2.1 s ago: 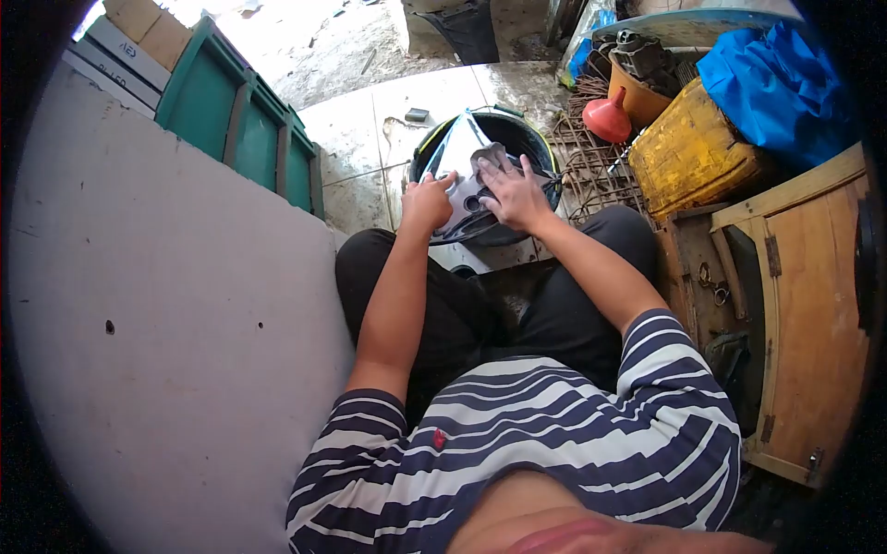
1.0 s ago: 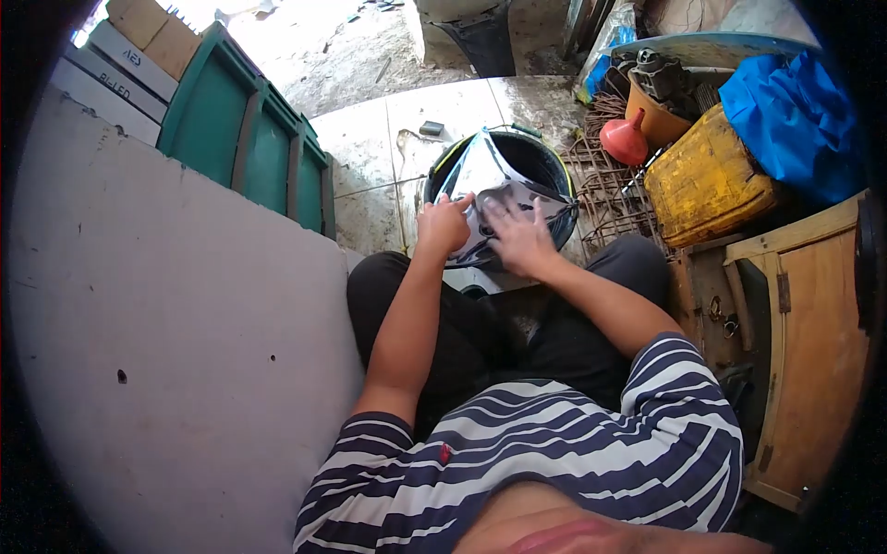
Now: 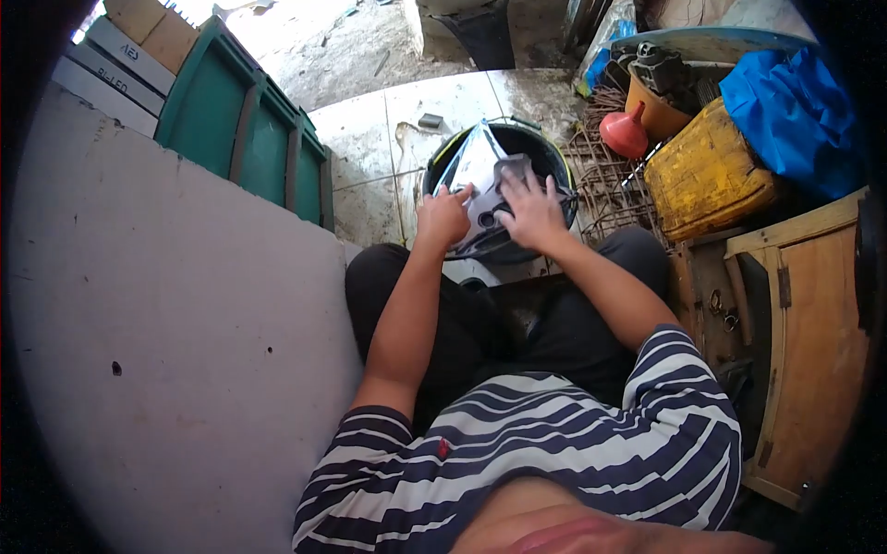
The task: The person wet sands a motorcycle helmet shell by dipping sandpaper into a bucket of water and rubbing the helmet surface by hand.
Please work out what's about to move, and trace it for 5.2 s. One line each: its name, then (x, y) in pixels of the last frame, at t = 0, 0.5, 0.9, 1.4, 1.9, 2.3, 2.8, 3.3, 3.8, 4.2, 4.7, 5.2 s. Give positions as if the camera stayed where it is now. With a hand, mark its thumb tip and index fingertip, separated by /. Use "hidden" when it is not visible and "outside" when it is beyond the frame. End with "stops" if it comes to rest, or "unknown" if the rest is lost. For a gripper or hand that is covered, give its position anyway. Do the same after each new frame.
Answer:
dark grey sandpaper: (513, 169) (501, 182) (516, 164) (499, 166) (476, 165) (476, 131) (459, 156) (456, 169) (465, 153) (461, 169) (462, 153) (465, 152)
left hand: (463, 210)/(470, 188) (463, 209)/(470, 186) (463, 212)/(470, 188) (466, 213)/(465, 186) (460, 221)/(459, 193) (468, 211)/(457, 196) (469, 210)/(452, 184) (486, 223)/(464, 193) (490, 221)/(464, 189) (489, 218)/(461, 187) (488, 219)/(462, 198) (488, 220)/(462, 194)
right hand: (497, 216)/(502, 178) (486, 226)/(492, 188) (497, 205)/(505, 172) (489, 207)/(492, 177) (487, 192)/(472, 179) (482, 150)/(470, 142) (465, 154)/(464, 156) (452, 172)/(460, 168) (462, 150)/(467, 147) (457, 183)/(465, 164) (459, 152)/(467, 157) (467, 149)/(471, 145)

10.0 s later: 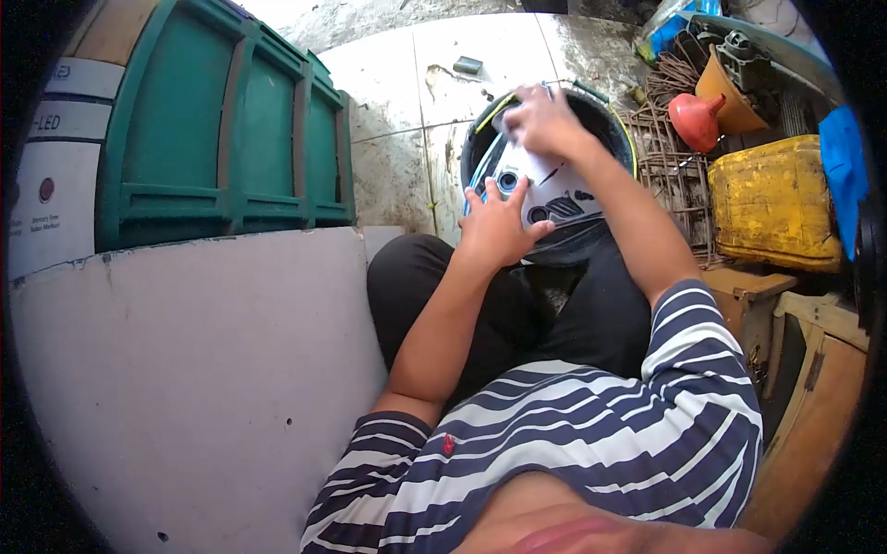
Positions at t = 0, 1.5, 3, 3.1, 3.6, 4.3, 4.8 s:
dark grey sandpaper: (506, 120) (506, 122) (537, 65) (534, 61) (523, 113) (521, 109) (518, 118)
right hand: (523, 135)/(512, 129) (519, 132)/(514, 124) (547, 61)/(543, 53) (541, 72)/(535, 66) (519, 126)/(516, 126) (523, 116)/(523, 116) (519, 124)/(520, 126)

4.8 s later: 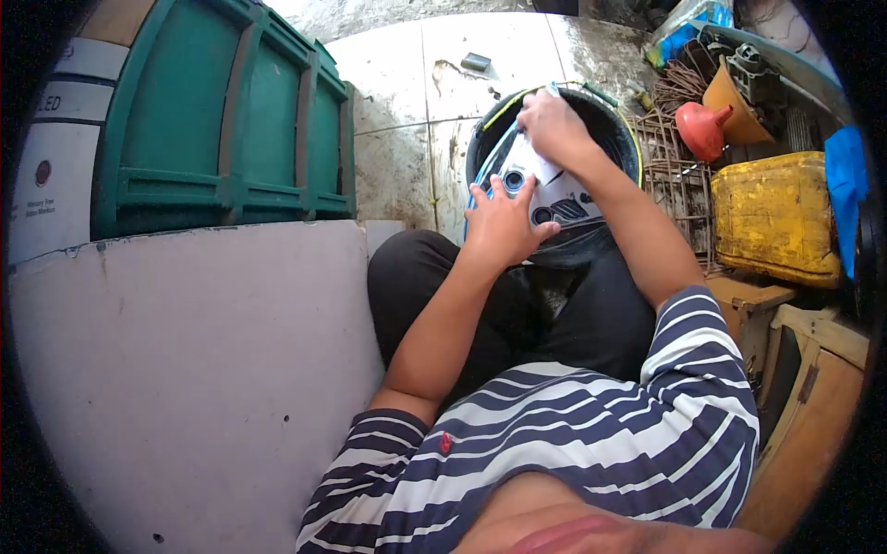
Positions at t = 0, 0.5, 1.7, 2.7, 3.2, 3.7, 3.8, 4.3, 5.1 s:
dark grey sandpaper: (527, 118) (532, 108) (529, 106) (516, 109) (522, 106) (518, 111) (528, 105) (512, 114) (506, 112)
right hand: (528, 124)/(528, 126) (535, 117)/(532, 119) (530, 115)/(524, 112) (530, 130)/(513, 113) (535, 115)/(513, 99) (532, 110)/(510, 101) (536, 108)/(514, 97) (526, 123)/(501, 112) (525, 124)/(498, 109)

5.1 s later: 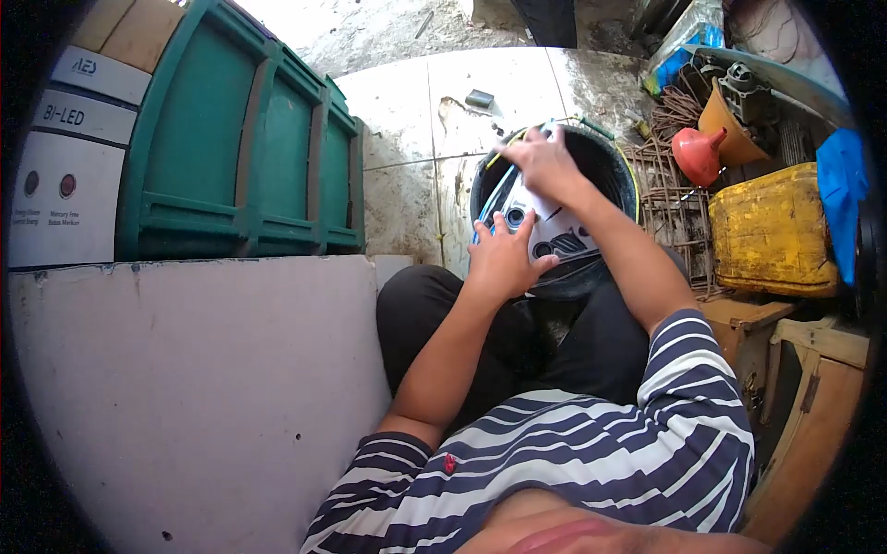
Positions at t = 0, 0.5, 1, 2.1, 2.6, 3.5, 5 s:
dark grey sandpaper: (507, 151) (509, 138) (506, 164) (530, 148) (529, 148) (535, 142) (537, 140)
right hand: (525, 161)/(500, 147) (526, 156)/(503, 134) (521, 172)/(500, 163) (535, 149)/(528, 149) (527, 165)/(526, 167) (540, 145)/(534, 143) (540, 139)/(538, 142)

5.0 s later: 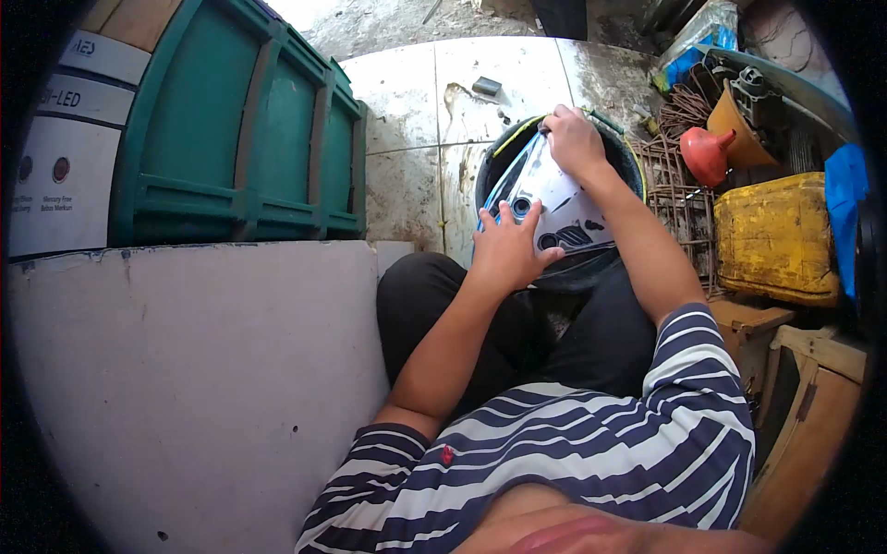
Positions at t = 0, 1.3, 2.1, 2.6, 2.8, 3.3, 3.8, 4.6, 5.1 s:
dark grey sandpaper: (546, 130) (539, 132) (535, 134) (527, 153) (533, 139) (531, 142) (524, 153) (530, 140) (530, 139)
right hand: (550, 129)/(547, 132) (540, 144)/(541, 134) (540, 145)/(535, 134) (537, 152)/(526, 149) (542, 145)/(534, 141) (542, 146)/(533, 144) (536, 156)/(529, 152) (535, 152)/(531, 142) (536, 151)/(530, 140)

